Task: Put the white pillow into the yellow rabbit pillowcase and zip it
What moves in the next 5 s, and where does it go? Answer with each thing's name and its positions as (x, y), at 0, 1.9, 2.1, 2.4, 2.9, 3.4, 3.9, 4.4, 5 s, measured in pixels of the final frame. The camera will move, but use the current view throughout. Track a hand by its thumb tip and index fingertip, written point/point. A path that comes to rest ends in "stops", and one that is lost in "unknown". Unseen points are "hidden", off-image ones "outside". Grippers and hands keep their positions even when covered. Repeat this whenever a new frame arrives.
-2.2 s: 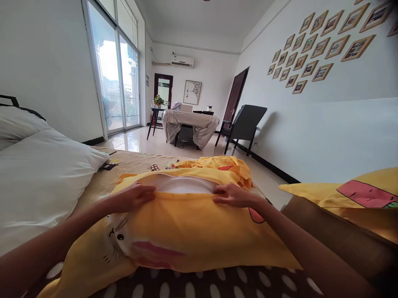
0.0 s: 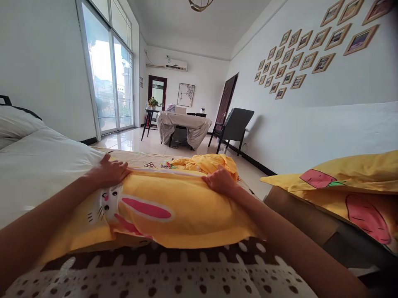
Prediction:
yellow rabbit pillowcase with white pillow: (174, 207) (184, 178) (185, 177) (182, 176) (184, 167) (184, 178) (185, 177) (186, 181) (183, 174)
left hand: (131, 170)/(123, 172) (196, 198)/(195, 186) (180, 208)/(187, 202) (159, 208)/(160, 212) (178, 173)/(176, 177) (164, 181)/(160, 187) (147, 184)/(153, 183) (149, 183)/(148, 188) (152, 178)/(148, 186)
right hand: (203, 176)/(212, 182) (217, 213)/(223, 225) (220, 212)/(227, 219) (215, 225)/(222, 222) (202, 210)/(203, 212) (203, 205)/(214, 207) (210, 208)/(218, 209) (207, 215)/(214, 214) (208, 221)/(209, 218)

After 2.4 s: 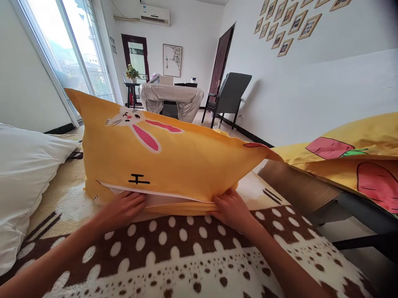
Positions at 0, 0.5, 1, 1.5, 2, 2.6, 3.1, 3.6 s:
yellow rabbit pillowcase with white pillow: (167, 161) (166, 151) (170, 163) (171, 162) (173, 167) (167, 160) (170, 164) (173, 166)
left hand: (140, 205)/(142, 208) (153, 163)/(152, 168) (144, 171)/(141, 178) (122, 176)/(132, 174) (127, 174)/(127, 180) (120, 172)/(114, 185) (121, 169)/(129, 157) (121, 167)/(121, 157)
right hand: (209, 212)/(216, 207) (194, 197)/(195, 198) (195, 192)/(207, 191) (203, 195)/(211, 193) (199, 202)/(208, 199) (201, 207)/(202, 203) (201, 202)/(202, 201) (202, 201)/(202, 202)

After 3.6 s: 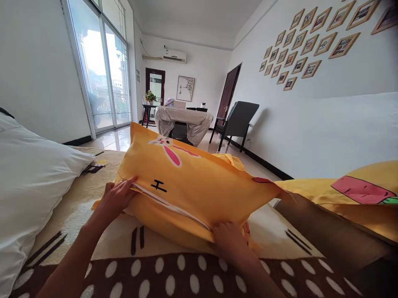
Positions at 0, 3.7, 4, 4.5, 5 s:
yellow rabbit pillowcase with white pillow: (187, 192) (149, 215) (146, 214) (144, 217) (144, 216)
left hand: (136, 189)/(136, 178) (101, 178)/(103, 190) (102, 174)/(99, 171) (159, 227)/(155, 229) (161, 235)/(172, 210)
right hand: (216, 238)/(216, 239) (224, 202)/(225, 209) (221, 207)/(222, 215) (223, 210)/(227, 219) (233, 226)/(228, 223)

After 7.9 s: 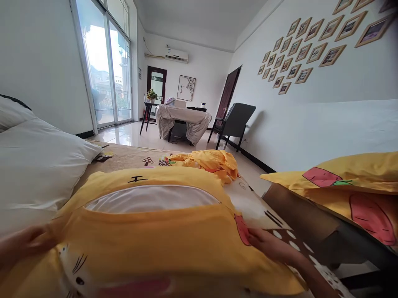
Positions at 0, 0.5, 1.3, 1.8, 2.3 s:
yellow rabbit pillowcase with white pillow: (155, 232) (157, 218) (161, 194) (159, 190) (161, 187)
right hand: (246, 235)/(240, 235) (214, 174)/(216, 178) (220, 172)/(221, 171) (192, 192)/(194, 184) (208, 192)/(200, 182)

